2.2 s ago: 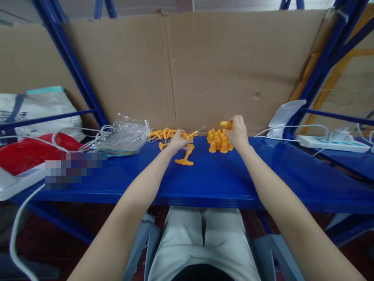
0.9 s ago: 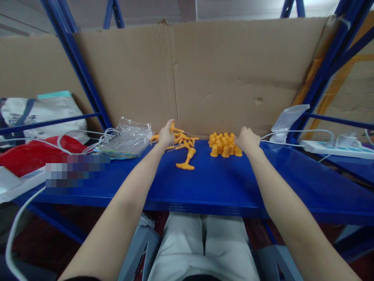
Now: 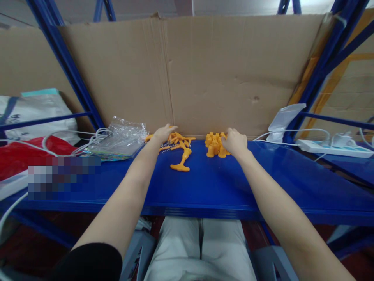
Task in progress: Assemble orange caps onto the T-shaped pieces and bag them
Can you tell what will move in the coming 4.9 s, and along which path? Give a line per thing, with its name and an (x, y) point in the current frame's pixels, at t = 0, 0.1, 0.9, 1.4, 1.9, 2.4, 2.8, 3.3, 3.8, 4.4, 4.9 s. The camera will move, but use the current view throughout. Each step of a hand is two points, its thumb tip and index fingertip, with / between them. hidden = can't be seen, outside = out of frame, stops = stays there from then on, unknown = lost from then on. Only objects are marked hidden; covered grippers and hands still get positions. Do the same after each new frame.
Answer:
orange T-shaped corkscrew: (181, 166) (181, 166) (183, 143) (186, 138) (185, 134) (186, 136) (185, 137) (185, 138) (186, 140) (187, 144) (190, 151)
orange cap: (186, 154) (186, 154) (194, 141) (201, 138) (201, 135) (203, 135) (202, 137) (203, 135) (203, 139) (206, 139) (212, 136)
left hand: (167, 134)/(178, 127) (171, 135)/(176, 121) (184, 147)/(185, 149) (188, 140)/(191, 140) (183, 137)/(187, 130) (184, 139)/(188, 134) (183, 139)/(187, 134) (186, 141)/(187, 136) (184, 142)/(187, 138) (191, 147)/(190, 143) (194, 152)/(191, 151)
right hand: (225, 136)/(226, 134) (224, 136)/(224, 134) (202, 143)/(200, 135) (201, 137)/(200, 132) (201, 138)/(200, 131) (204, 139)/(201, 133) (202, 137)/(204, 134) (206, 138)/(203, 131) (202, 140)/(201, 134) (212, 141)/(202, 137) (217, 136)/(210, 133)

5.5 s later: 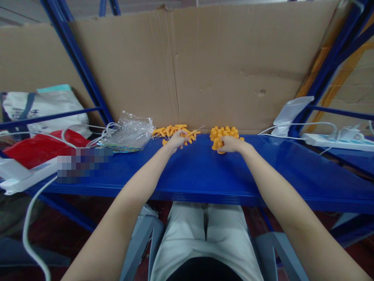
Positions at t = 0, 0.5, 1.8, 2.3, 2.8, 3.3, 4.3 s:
orange T-shaped corkscrew: (189, 135) (179, 124) (183, 126) stops
left hand: (189, 139)/(188, 134) (175, 127)/(181, 126) (182, 134)/(183, 128) (129, 128)/(110, 122) (121, 130)/(103, 130) (176, 125)/(168, 112) (187, 143)/(190, 141)
right hand: (216, 150)/(218, 146) (220, 135)/(222, 136) (220, 133)/(221, 137) (220, 134)/(221, 138) (221, 135)/(221, 139) (221, 135)/(222, 138) (217, 140)/(218, 141)

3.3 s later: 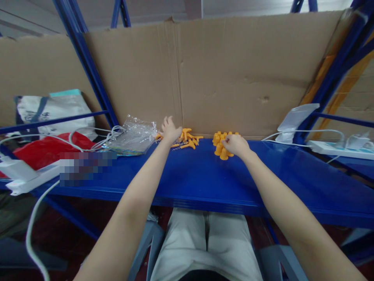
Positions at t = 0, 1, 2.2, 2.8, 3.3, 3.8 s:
orange cap: (224, 155) (224, 155) (220, 153) (220, 152) (218, 149) (217, 147)
orange T-shaped corkscrew: (191, 144) (192, 147) (191, 140) (193, 148) (194, 151) (195, 152)
left hand: (180, 129)/(172, 116) (189, 148)/(193, 146) (190, 142)/(190, 135) (194, 150)/(195, 141) (195, 150)/(198, 148) (192, 153)/(200, 151)
right hand: (224, 140)/(225, 143) (220, 145)/(221, 146) (218, 149)/(217, 148) (219, 151)/(216, 147) (216, 151)/(216, 144) (214, 149)/(216, 141)

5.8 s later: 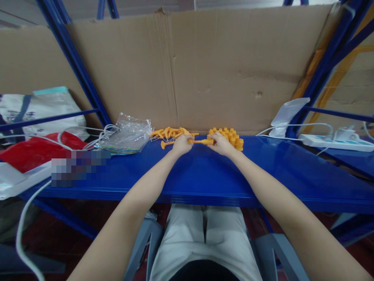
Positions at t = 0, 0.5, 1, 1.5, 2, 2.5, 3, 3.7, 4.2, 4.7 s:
orange cap: (209, 142) (208, 139) (208, 137) (208, 139) (209, 140) (209, 138) (210, 138) (210, 140) (207, 151) (205, 156)
orange T-shaped corkscrew: (192, 141) (192, 139) (192, 136) (192, 139) (193, 139) (193, 139) (194, 138) (194, 140) (195, 143) (202, 148)
right hand: (207, 145)/(204, 137) (207, 137)/(210, 138) (208, 133)/(214, 139) (208, 139)/(211, 140) (209, 140)/(211, 142) (209, 137)/(214, 143) (210, 133)/(214, 141) (209, 135)/(212, 144) (204, 152)/(211, 155) (198, 156)/(211, 160)

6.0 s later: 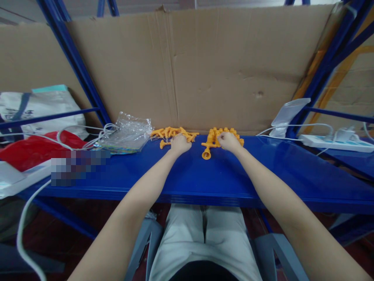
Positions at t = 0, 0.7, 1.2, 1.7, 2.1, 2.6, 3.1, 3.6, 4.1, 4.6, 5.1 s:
orange T-shaped corkscrew: (189, 139) (194, 147) (194, 147) (191, 147) (188, 143) (190, 138) stops
orange cap: hidden (219, 139) (213, 135) (209, 136) (207, 137) (209, 133) (212, 140) stops
left hand: (189, 142)/(187, 142) (189, 150)/(198, 144) (189, 149)/(196, 147) (185, 148)/(192, 147) (182, 146)/(188, 143) (184, 139)/(190, 136) (186, 139)/(190, 136) (190, 139)/(194, 135) (195, 141)/(198, 137) stops
right hand: (217, 137)/(216, 142) (216, 137)/(215, 141) (213, 136)/(209, 131) (203, 143)/(207, 138) (206, 139)/(208, 137) (208, 136)/(209, 132) (211, 145)/(209, 140) (210, 143)/(207, 137) (211, 143)/(207, 136) (211, 140)/(209, 136) (211, 133)/(210, 140)

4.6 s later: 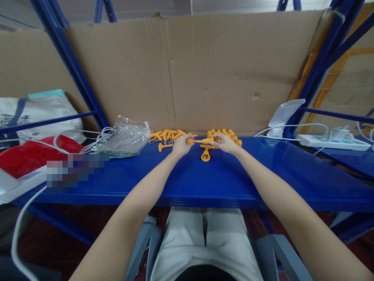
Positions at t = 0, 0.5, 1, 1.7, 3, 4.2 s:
right hand: (209, 142)/(207, 138) (209, 135)/(208, 142) (209, 138)/(211, 144) (210, 134)/(215, 146) (210, 143)/(210, 138) (208, 141)/(209, 138)

